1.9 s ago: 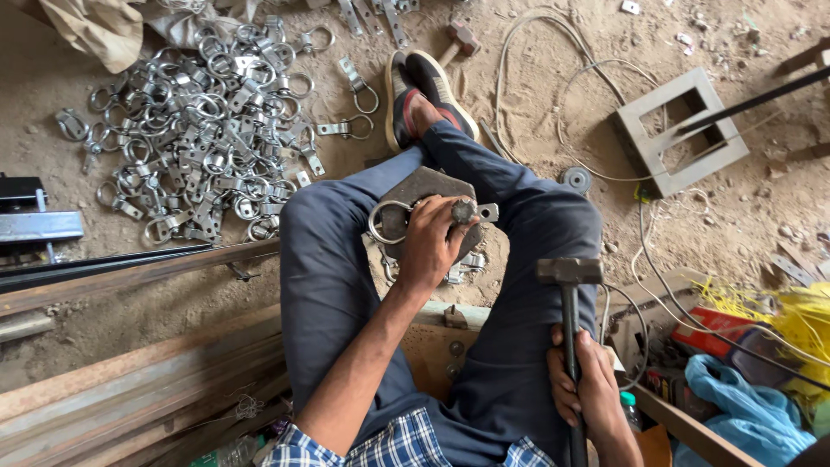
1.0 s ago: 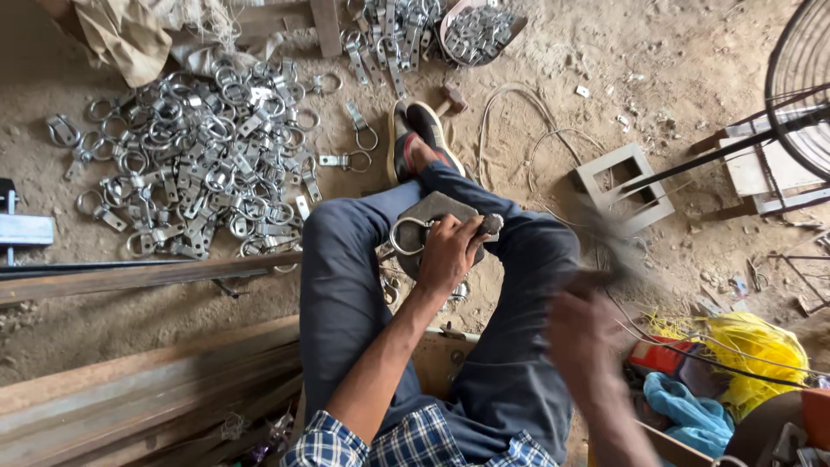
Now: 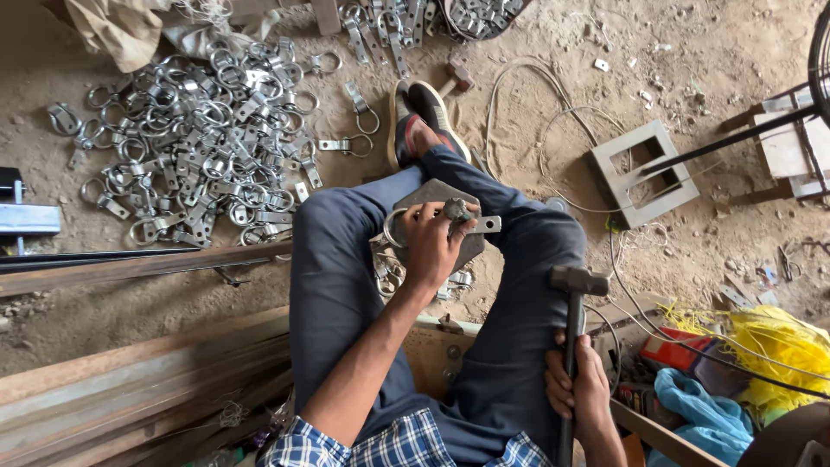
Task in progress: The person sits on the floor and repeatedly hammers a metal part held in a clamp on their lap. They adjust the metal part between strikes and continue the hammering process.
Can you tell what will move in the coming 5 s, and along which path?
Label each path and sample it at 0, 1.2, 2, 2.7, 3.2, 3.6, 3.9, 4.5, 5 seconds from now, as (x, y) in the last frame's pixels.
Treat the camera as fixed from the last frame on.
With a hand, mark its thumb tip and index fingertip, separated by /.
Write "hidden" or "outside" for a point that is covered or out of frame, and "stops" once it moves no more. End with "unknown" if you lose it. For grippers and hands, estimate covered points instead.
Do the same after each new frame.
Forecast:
dark-handled hammer: (575, 318) (606, 282) (564, 318) (565, 302) (563, 301) stops
steel punch: (454, 211) (484, 217) (452, 209) (467, 210) (487, 213) (468, 208) (468, 210) (463, 220) (472, 217)
right hand: (588, 336)/(554, 339) (597, 333)/(586, 329) (578, 343)/(545, 359) (581, 317)/(553, 337) (578, 316)/(550, 336) (578, 319)/(548, 337) (579, 318)/(550, 337) (580, 315)/(550, 336) (572, 316)/(541, 337)

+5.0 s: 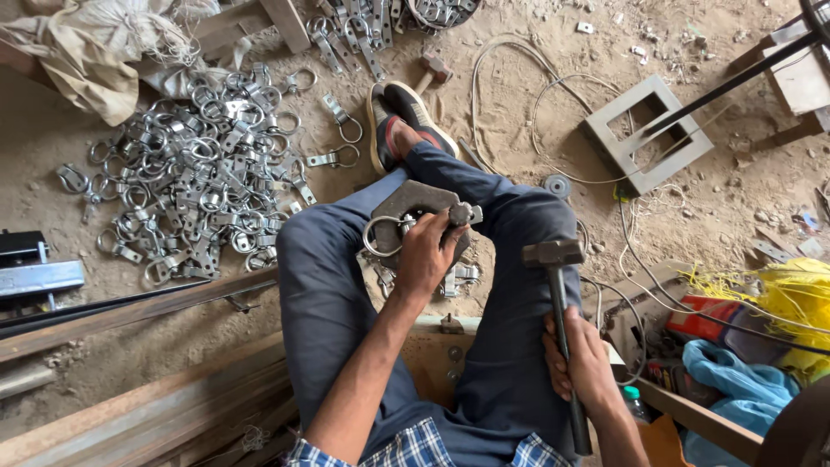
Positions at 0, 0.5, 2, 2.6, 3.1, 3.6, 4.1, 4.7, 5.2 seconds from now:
dark-handled hammer: (558, 293) (611, 237) (560, 309) (558, 308) (562, 308) (556, 311) (543, 302) (540, 260) (580, 306)
steel punch: (458, 217) (459, 219) (464, 147) (423, 187) (428, 226) (449, 223) (472, 224) (474, 225) (412, 230)
metal bracket with ring: (412, 227) (410, 229) (433, 230) (433, 230) (428, 231) (419, 232) (420, 234) (413, 235) (418, 242)
left hand: (467, 226)/(459, 214) (464, 232)/(455, 217) (467, 158)/(462, 169) (446, 198)/(447, 195) (458, 229)/(456, 218) (466, 228)/(464, 218) (473, 235)/(464, 213) (466, 238)/(461, 219) (439, 233)/(437, 225)
right hand: (574, 308)/(546, 332) (572, 314)/(574, 299) (576, 330)/(550, 348) (573, 324)/(545, 346) (576, 325)/(549, 346) (572, 326)/(544, 348) (550, 326)/(535, 353) (518, 309)/(511, 317) (592, 326)/(560, 338)

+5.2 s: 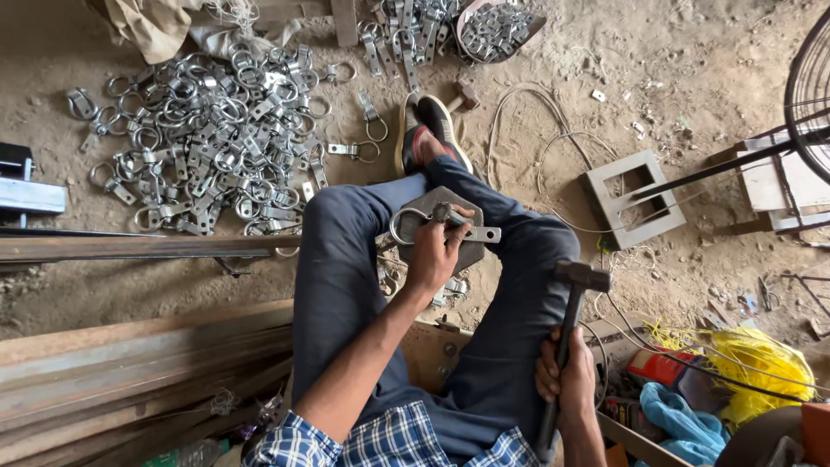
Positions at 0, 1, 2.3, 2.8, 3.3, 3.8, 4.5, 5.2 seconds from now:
dark-handled hammer: (573, 311) (557, 297) (557, 314) (553, 311) (555, 308) (549, 306) stops
steel punch: (444, 215) (496, 216) (428, 223) (447, 211) (481, 218) stops
left hand: (468, 222)/(467, 216) (492, 225)/(490, 208) (452, 227)/(452, 220) (473, 220)/(471, 214) (486, 228)/(484, 211) (482, 224)/(477, 209) stops
right hand: (582, 330)/(551, 338) (557, 320)/(537, 336) (566, 334)/(537, 344) (563, 333)/(536, 342) (563, 328)/(536, 339) (557, 325)/(528, 333) stops

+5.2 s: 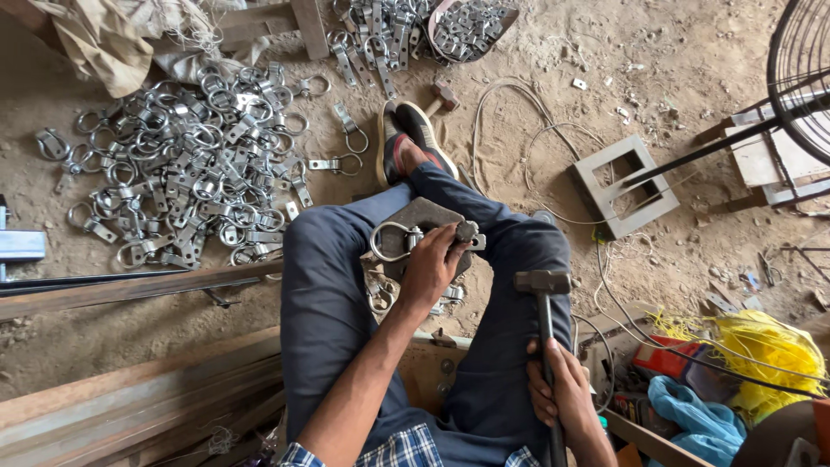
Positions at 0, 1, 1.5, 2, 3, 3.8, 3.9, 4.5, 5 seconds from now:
dark-handled hammer: (545, 319) (543, 321) (542, 320) (542, 317) (544, 292) (548, 327) stops
steel punch: (463, 233) (464, 235) (464, 234) (463, 231) (463, 234) (466, 163) (474, 171) stops
metal bracket with ring: (416, 241) (417, 242) (417, 241) (417, 238) (410, 242) (433, 245) stops
left hand: (468, 242)/(463, 226) (469, 242)/(464, 226) (469, 244)/(464, 228) (467, 241)/(463, 225) (461, 242)/(454, 225) (465, 176)/(458, 191) (470, 186)/(461, 190) (475, 188)/(467, 185) (473, 189)/(466, 182)

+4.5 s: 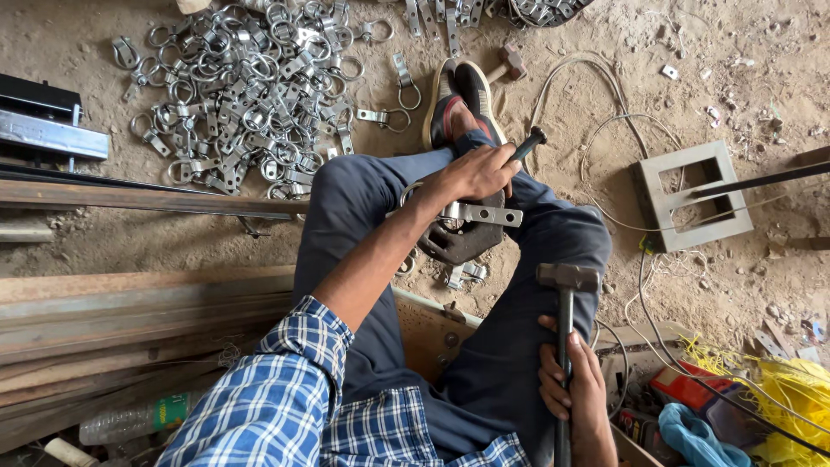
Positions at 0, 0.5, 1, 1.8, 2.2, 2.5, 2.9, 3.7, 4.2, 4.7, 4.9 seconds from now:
dark-handled hammer: (565, 315) (566, 314) (565, 314) (564, 312) (561, 311) (563, 313) (561, 312) (557, 312) (557, 314) (554, 312) (546, 307)
steel punch: (525, 147) (526, 147) (528, 150) (536, 154) (515, 128) (472, 199) (467, 213) (495, 205) stops
metal bracket with ring: (463, 211) (463, 211) (463, 211) (463, 211) (463, 211) (454, 210) (450, 203) stops
left hand: (519, 161)/(512, 158) (517, 162)/(513, 154) (520, 164)/(515, 158) (523, 169)/(515, 171) (510, 145)/(504, 152) (492, 216)/(489, 205) (497, 219)/(492, 206) stops
right hand: (575, 333)/(541, 320) (576, 332)/(540, 319) (582, 331)/(541, 318) (574, 329)/(540, 317) (571, 327)/(539, 316) (571, 328)/(540, 319) (570, 328)/(539, 320) (576, 328)/(534, 317) (573, 329)/(535, 316) (563, 329)/(534, 319) (545, 327)/(528, 322)

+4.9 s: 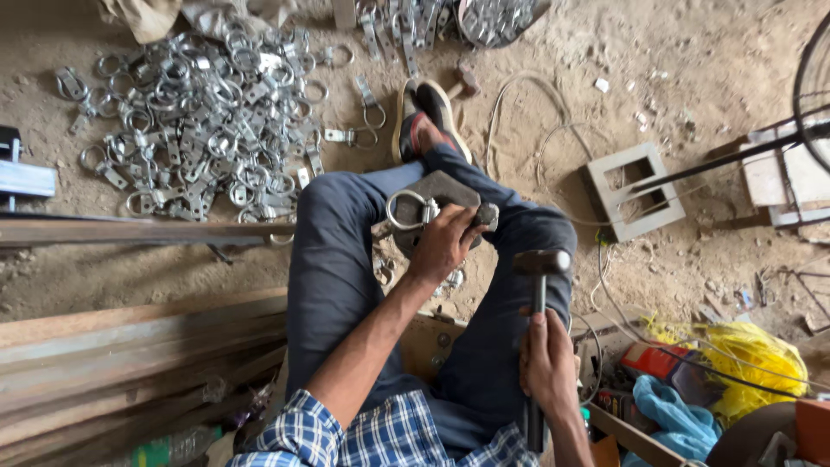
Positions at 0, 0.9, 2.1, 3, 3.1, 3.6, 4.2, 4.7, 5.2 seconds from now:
dark-handled hammer: (539, 298) (552, 303) (565, 295) (561, 302) (563, 303) (555, 280) (537, 265) (550, 306) (549, 299)
steel punch: (484, 215) (478, 222) (472, 209) (495, 212) (490, 213) (488, 215) (483, 207) (452, 208) (466, 200)
left hand: (486, 229)/(480, 208) (477, 232)/(478, 218) (490, 215)/(482, 207) (495, 224)/(489, 207) (494, 225)/(487, 208) (494, 225)/(486, 206) (494, 219)/(486, 201) (483, 213)/(478, 206) (491, 209)/(488, 202)
right hand: (541, 317)/(524, 315) (551, 324)/(536, 337) (576, 308)/(549, 320) (571, 312)/(545, 323) (573, 313)/(547, 324) (559, 302)/(546, 322) (554, 294)/(524, 310) (564, 320)/(535, 331) (561, 315)/(534, 327)

